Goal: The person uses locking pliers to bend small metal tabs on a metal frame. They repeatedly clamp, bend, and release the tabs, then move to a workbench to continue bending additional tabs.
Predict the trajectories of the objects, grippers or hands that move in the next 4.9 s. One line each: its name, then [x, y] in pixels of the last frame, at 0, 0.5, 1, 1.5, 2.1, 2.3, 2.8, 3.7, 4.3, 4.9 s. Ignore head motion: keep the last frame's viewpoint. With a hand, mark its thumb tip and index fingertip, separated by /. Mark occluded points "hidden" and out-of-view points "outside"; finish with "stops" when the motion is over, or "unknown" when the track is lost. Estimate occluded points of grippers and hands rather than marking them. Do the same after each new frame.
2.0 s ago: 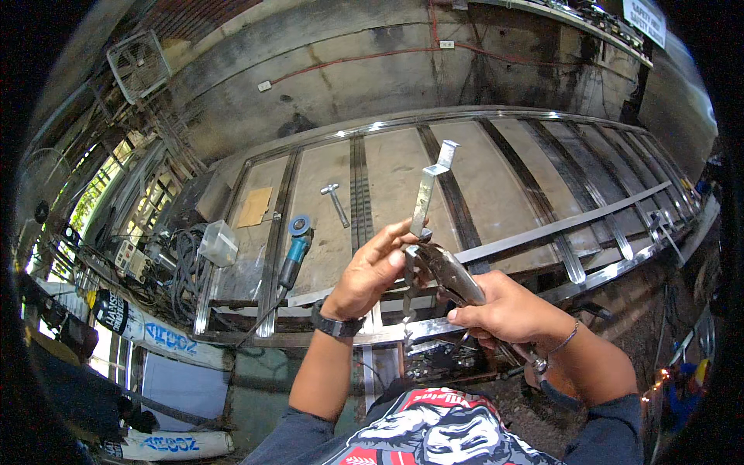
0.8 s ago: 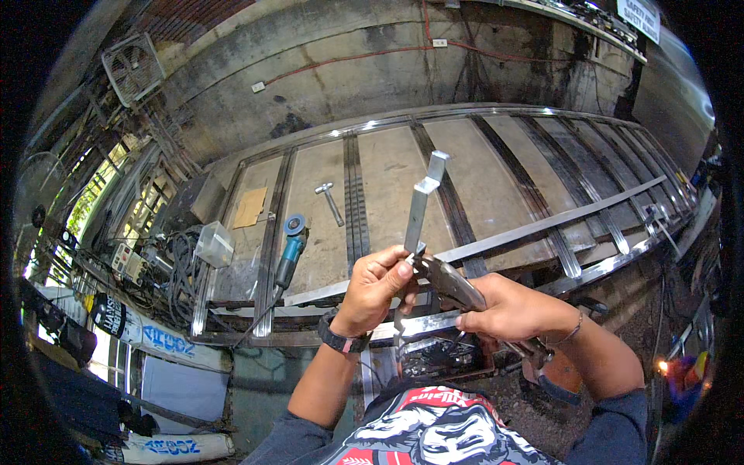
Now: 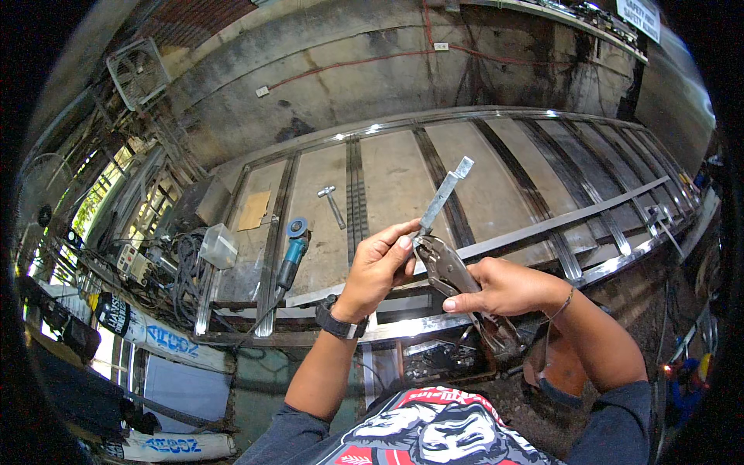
zigzag bent metal strip: [414, 244] [420, 277] [408, 309] [409, 313] [403, 304] [400, 309] [410, 312] [417, 315] [415, 313] [406, 243]
locking pliers: [458, 285] [457, 313] [460, 325] [462, 332] [477, 330] [490, 335] [484, 342] [464, 322] [503, 294] [476, 284]
left hand: [409, 238]/[421, 225] [431, 270]/[438, 260] [435, 296]/[435, 276] [467, 350]/[466, 357] [425, 316]/[418, 298] [431, 306]/[423, 295] [441, 313]/[437, 318] [443, 311]/[442, 312] [437, 310]/[431, 312] [418, 236]/[416, 247]
right hand: [448, 309]/[465, 306] [462, 340]/[457, 320] [457, 343]/[456, 336] [458, 338]/[456, 336] [482, 340]/[486, 343] [489, 345]/[492, 347] [480, 356]/[481, 349] [464, 340]/[463, 320] [500, 317]/[511, 284] [478, 302]/[486, 273]

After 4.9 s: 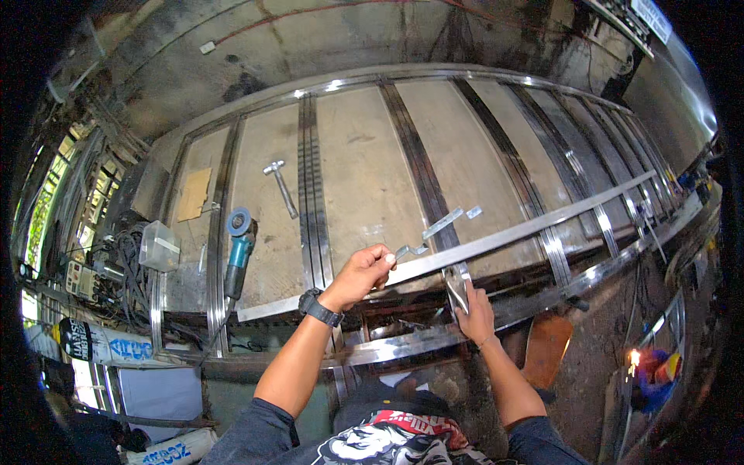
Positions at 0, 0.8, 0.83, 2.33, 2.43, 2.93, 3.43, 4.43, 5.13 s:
zigzag bent metal strip: [378, 265] [62, 381] [66, 393] [151, 388] [150, 389] [173, 427] outside outside outside
steel ball-peen hammer: [282, 188] [282, 188] [282, 188] [282, 188] [277, 190] [291, 181] [295, 177] [167, 293] outside
right hand: [459, 310]/[470, 280] [465, 308]/[477, 280] [464, 306]/[475, 279] [335, 209]/[337, 190] [311, 205]/[310, 186] [310, 206]/[316, 195] [292, 191]/[298, 187] [152, 273]/[162, 278] outside

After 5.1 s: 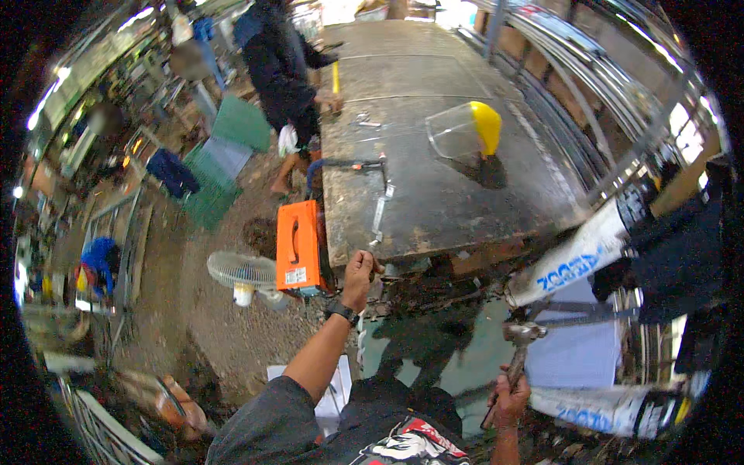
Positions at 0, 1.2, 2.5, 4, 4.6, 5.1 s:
zigzag bent metal strip: [372, 258] [381, 274] [376, 281] [376, 281] [379, 279] [382, 274]
steel ball-peen hammer: [514, 366] [414, 255] [401, 235] [398, 240] [421, 221] [427, 219]
left hand: [370, 254]/[374, 264] [385, 271]/[377, 273] [383, 278]/[380, 280] [382, 277]/[380, 277] [382, 274]/[387, 279] [376, 281]/[379, 281]
right hand: [502, 378]/[504, 370] [425, 272]/[426, 260] [420, 255]/[408, 229] [420, 258]/[406, 235] [440, 233]/[433, 217] [429, 270]/[417, 251]

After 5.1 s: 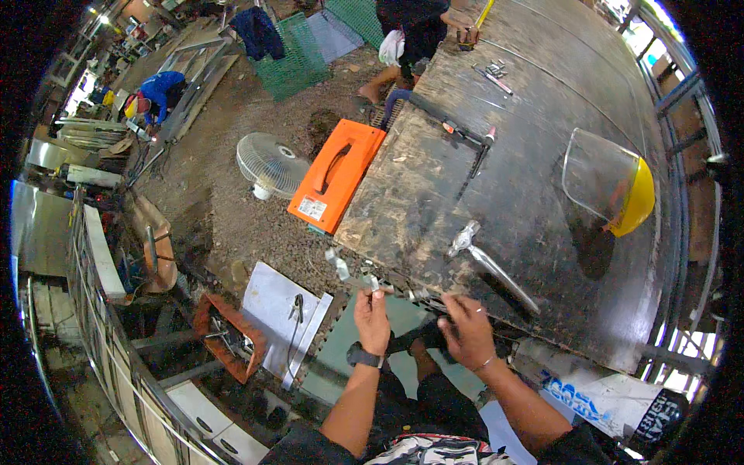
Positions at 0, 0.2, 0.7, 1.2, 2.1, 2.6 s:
zigzag bent metal strip: [389, 289] [370, 314] [391, 293] [416, 302] [475, 318] [490, 239]
left hand: [378, 291]/[382, 292] [351, 301]/[364, 306] [358, 295]/[338, 265] [408, 306]/[372, 266] [411, 298]/[389, 277] [415, 284]/[407, 265]
right hand: [443, 324]/[448, 295] [406, 352]/[409, 323] [434, 360]/[434, 340] [439, 360]/[441, 338] [478, 313]/[486, 306] [414, 277]/[419, 266]

